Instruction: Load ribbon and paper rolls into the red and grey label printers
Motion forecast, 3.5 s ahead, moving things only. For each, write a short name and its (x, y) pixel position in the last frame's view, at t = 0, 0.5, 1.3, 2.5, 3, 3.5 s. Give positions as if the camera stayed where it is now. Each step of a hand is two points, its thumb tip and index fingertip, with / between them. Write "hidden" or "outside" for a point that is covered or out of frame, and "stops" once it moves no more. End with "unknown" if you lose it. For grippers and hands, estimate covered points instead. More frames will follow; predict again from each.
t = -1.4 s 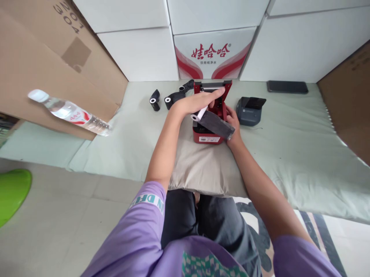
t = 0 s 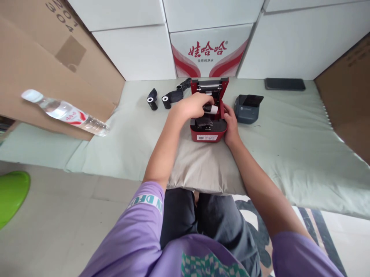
left hand: (202, 113)/(214, 107) (203, 114)/(211, 114) (205, 115)/(212, 112) (205, 110)/(211, 115) (204, 111)/(209, 114) (205, 110)/(209, 112)
right hand: (224, 113)/(221, 103) (224, 113)/(221, 104) (224, 114)/(221, 104) (227, 90)/(223, 84) (230, 100)/(222, 98) (221, 107)/(221, 93)

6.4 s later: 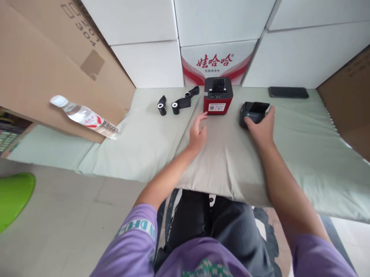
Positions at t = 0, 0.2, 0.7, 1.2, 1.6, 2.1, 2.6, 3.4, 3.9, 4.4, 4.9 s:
small grey label printer: hidden (252, 114) (217, 127) (216, 132) (217, 134) (217, 134) (216, 134) (217, 135) (216, 135) (218, 139) (215, 136)
roll with printed black strip: hidden hidden hidden hidden hidden hidden hidden (219, 121) (219, 124) (226, 131) (217, 128)
left hand: (205, 125)/(208, 116) (209, 128)/(215, 121) (202, 117)/(208, 114) (203, 123)/(208, 122) (203, 125)/(206, 120) (203, 127)/(205, 121) (204, 127)/(206, 123) (208, 125)/(214, 124) (210, 125)/(216, 126) (217, 125)/(222, 125) (208, 128)/(216, 127)

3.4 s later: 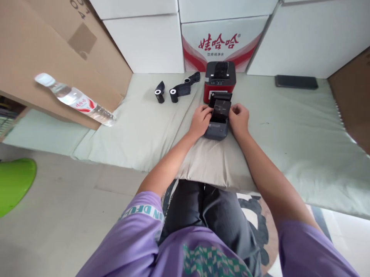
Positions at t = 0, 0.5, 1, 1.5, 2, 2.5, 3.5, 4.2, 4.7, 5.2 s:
roll with printed black strip: (221, 110) (220, 113) (227, 121) (218, 117) (218, 116) (219, 118) (186, 78) (153, 75) (149, 76) (153, 80)
left hand: (208, 113)/(215, 113) (210, 113)/(217, 115) (218, 114)/(224, 114) (208, 117)/(217, 116) (215, 117)/(219, 119) (213, 120)/(218, 121) (191, 86)/(190, 79) (153, 60)/(149, 80) (141, 66)/(149, 82) (158, 80)/(155, 78)
right hand: (224, 103)/(231, 112) (230, 103)/(231, 110) (229, 104)/(231, 110) (228, 106)/(228, 107) (225, 108)/(228, 100) (221, 110)/(225, 103) (222, 110)/(225, 105) stops

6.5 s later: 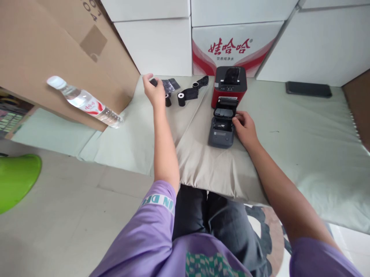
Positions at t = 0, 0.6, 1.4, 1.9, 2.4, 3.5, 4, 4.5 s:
roll with printed black strip: hidden (169, 82) (166, 87) (168, 88) (171, 99) stops
black roll with white end: (168, 100) hidden hidden hidden (173, 100) (168, 60) (203, 75) (227, 113)

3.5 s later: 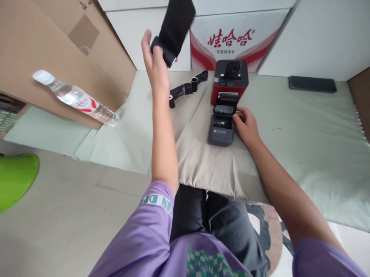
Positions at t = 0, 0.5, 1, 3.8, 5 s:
small grey label printer: (222, 128) (222, 128) (219, 133) (223, 135) (224, 131)
black roll with white end: (164, 51) (202, 68) (228, 108) hidden (226, 121)
left hand: (172, 54)/(170, 39) (203, 79)/(203, 70) (228, 115)/(236, 113) (244, 127)/(243, 124) (220, 123)/(225, 114)
right hand: (231, 113)/(233, 110) (231, 113)/(233, 111) (232, 114)/(229, 109) (239, 110)/(235, 99) (231, 118)/(231, 102)

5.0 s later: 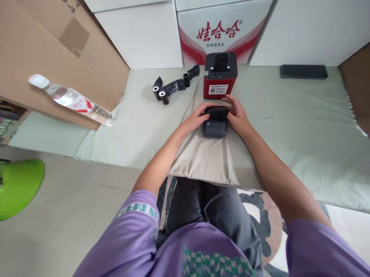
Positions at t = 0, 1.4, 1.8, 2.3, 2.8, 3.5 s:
red label printer: (220, 75) (220, 75) (220, 75) (221, 74) (221, 75) (214, 109)
small grey label printer: (215, 123) (254, 92) (250, 86) (258, 89) stops
left hand: (212, 116)/(218, 107) (208, 115)/(208, 106) (208, 115)/(209, 107) (204, 85)/(201, 79) (202, 78)/(205, 91) (193, 100)/(199, 90)
right hand: (222, 110)/(223, 95) (239, 105)/(275, 78) (239, 99)/(264, 84) (230, 75)/(244, 61) (212, 94)/(231, 74) (234, 102)/(235, 95)

